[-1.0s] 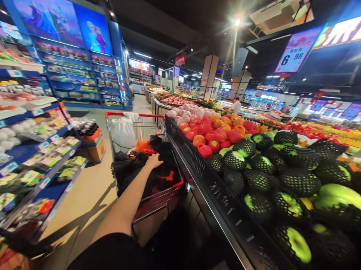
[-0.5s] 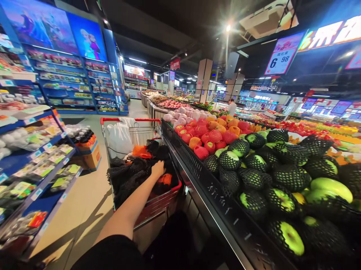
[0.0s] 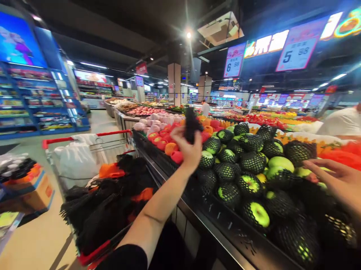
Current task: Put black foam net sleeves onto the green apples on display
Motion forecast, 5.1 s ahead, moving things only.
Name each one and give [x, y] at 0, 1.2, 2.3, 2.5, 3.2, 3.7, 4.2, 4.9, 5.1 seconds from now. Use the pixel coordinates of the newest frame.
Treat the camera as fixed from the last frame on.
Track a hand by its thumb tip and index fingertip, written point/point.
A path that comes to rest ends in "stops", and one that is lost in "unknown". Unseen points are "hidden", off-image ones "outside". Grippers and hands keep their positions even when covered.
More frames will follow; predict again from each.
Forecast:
black foam net sleeve: [192, 124] [303, 151] [303, 153] [303, 155] [336, 156] [336, 156] [344, 166] [304, 177] [305, 179]
green apple: hidden hidden [285, 167] [285, 167] [286, 166] [286, 165] [287, 142] [306, 162] [307, 169]
left hand: [195, 132]/[184, 124] [284, 160]/[281, 162] [291, 177]/[284, 172] [276, 163]/[271, 165] [289, 165]/[287, 162] [295, 173]/[277, 155] [281, 138]/[276, 140] [305, 154]/[320, 161] [317, 163]/[324, 164]
right hand: [302, 164]/[305, 165] [318, 162]/[335, 168] [321, 160]/[328, 149] [318, 160]/[327, 151] outside [358, 156]/outside outside/[357, 158] [317, 160]/[323, 164] [323, 158]/[327, 163]

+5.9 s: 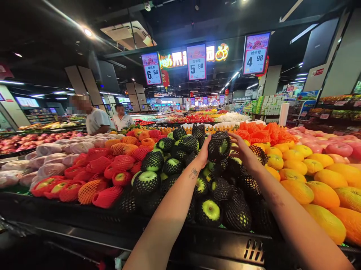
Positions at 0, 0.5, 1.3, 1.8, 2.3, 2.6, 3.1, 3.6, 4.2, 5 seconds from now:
black foam net sleeve: [219, 147] [225, 149] [225, 148] [233, 146] [227, 140] [225, 143] [204, 138] [217, 146] [219, 149] hidden
green apple: [219, 147] [224, 149] [225, 148] [233, 146] [225, 140] [224, 143] [204, 138] [217, 146] [219, 149] hidden
left hand: [211, 135]/[222, 138] [218, 139]/[221, 145] [220, 139]/[221, 145] [236, 163]/[229, 132] [231, 154]/[220, 132] [228, 158]/[220, 136] [214, 145]/[197, 136] [220, 150]/[212, 142] [221, 150]/[217, 142] [79, 262]/[62, 254]
right hand: [233, 140]/[226, 136] [222, 154]/[225, 143] [232, 149]/[229, 144] [239, 143]/[233, 140] [236, 139]/[221, 140] [218, 154]/[222, 154] [240, 135]/[245, 135] [237, 137]/[242, 136] [234, 139]/[235, 137] unknown

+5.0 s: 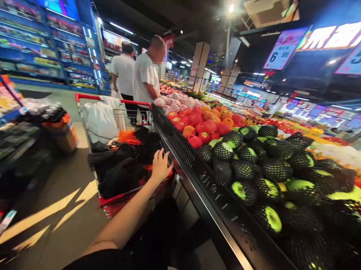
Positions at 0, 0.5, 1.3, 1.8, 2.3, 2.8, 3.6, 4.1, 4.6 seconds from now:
black foam net sleeve: hidden hidden [197, 141] [349, 191] outside outside outside outside outside
green apple in black net: hidden hidden hidden [286, 151] [282, 151] [250, 116] [235, 125] [226, 130] [226, 130]
left hand: [173, 162]/[170, 153] [137, 155]/[129, 147] [194, 137]/[191, 135] [311, 176]/[311, 174] [285, 189]/[281, 161] [254, 126]/[246, 107] [232, 131]/[225, 122] [277, 156]/[272, 149] [289, 170]/[292, 169]

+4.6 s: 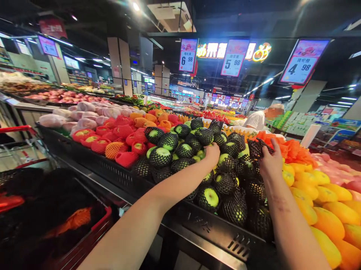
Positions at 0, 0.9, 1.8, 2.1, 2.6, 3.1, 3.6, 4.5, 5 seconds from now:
black foam net sleeve: [257, 148] [252, 144] [240, 150] [237, 150] [234, 145] [234, 144] [229, 143] [236, 153] [236, 151]
green apple: [213, 149] [221, 141] [229, 146] [230, 148] [231, 145] [233, 143] [229, 142] [236, 153] [236, 151]
left hand: [214, 150]/[216, 147] [226, 140]/[221, 139] [234, 143]/[233, 140] [238, 151]/[235, 142] [229, 142]/[230, 142] [229, 141]/[228, 137] [222, 133]/[228, 137] [233, 145]/[230, 149] [232, 140]/[226, 146]

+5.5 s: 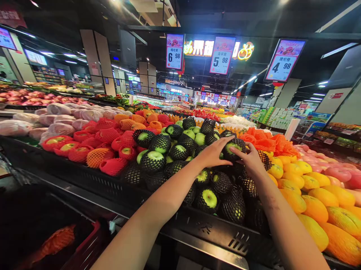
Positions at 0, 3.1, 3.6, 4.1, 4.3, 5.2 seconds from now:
black foam net sleeve: hidden hidden outside [183, 121] [229, 130] [225, 143]
left hand: [232, 163]/[238, 140] [58, 221]/[50, 221] outside [173, 116]/[171, 111] [230, 132]/[230, 129] [231, 142]/[216, 150]

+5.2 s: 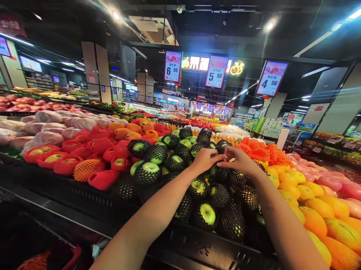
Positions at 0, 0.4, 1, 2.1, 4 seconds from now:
black foam net sleeve: [222, 154] [225, 156] [228, 151] [229, 163] [237, 163]
green apple: hidden hidden hidden [215, 171] [222, 162]
left hand: [228, 154]/[214, 161] [228, 158]/[212, 163] [230, 169]/[221, 171] [206, 171]/[209, 173] [208, 185]/[210, 175]
right hand: [218, 166]/[226, 158] [229, 163]/[232, 161] [234, 152]/[232, 149] [225, 166]/[215, 158] [230, 162]/[228, 164]

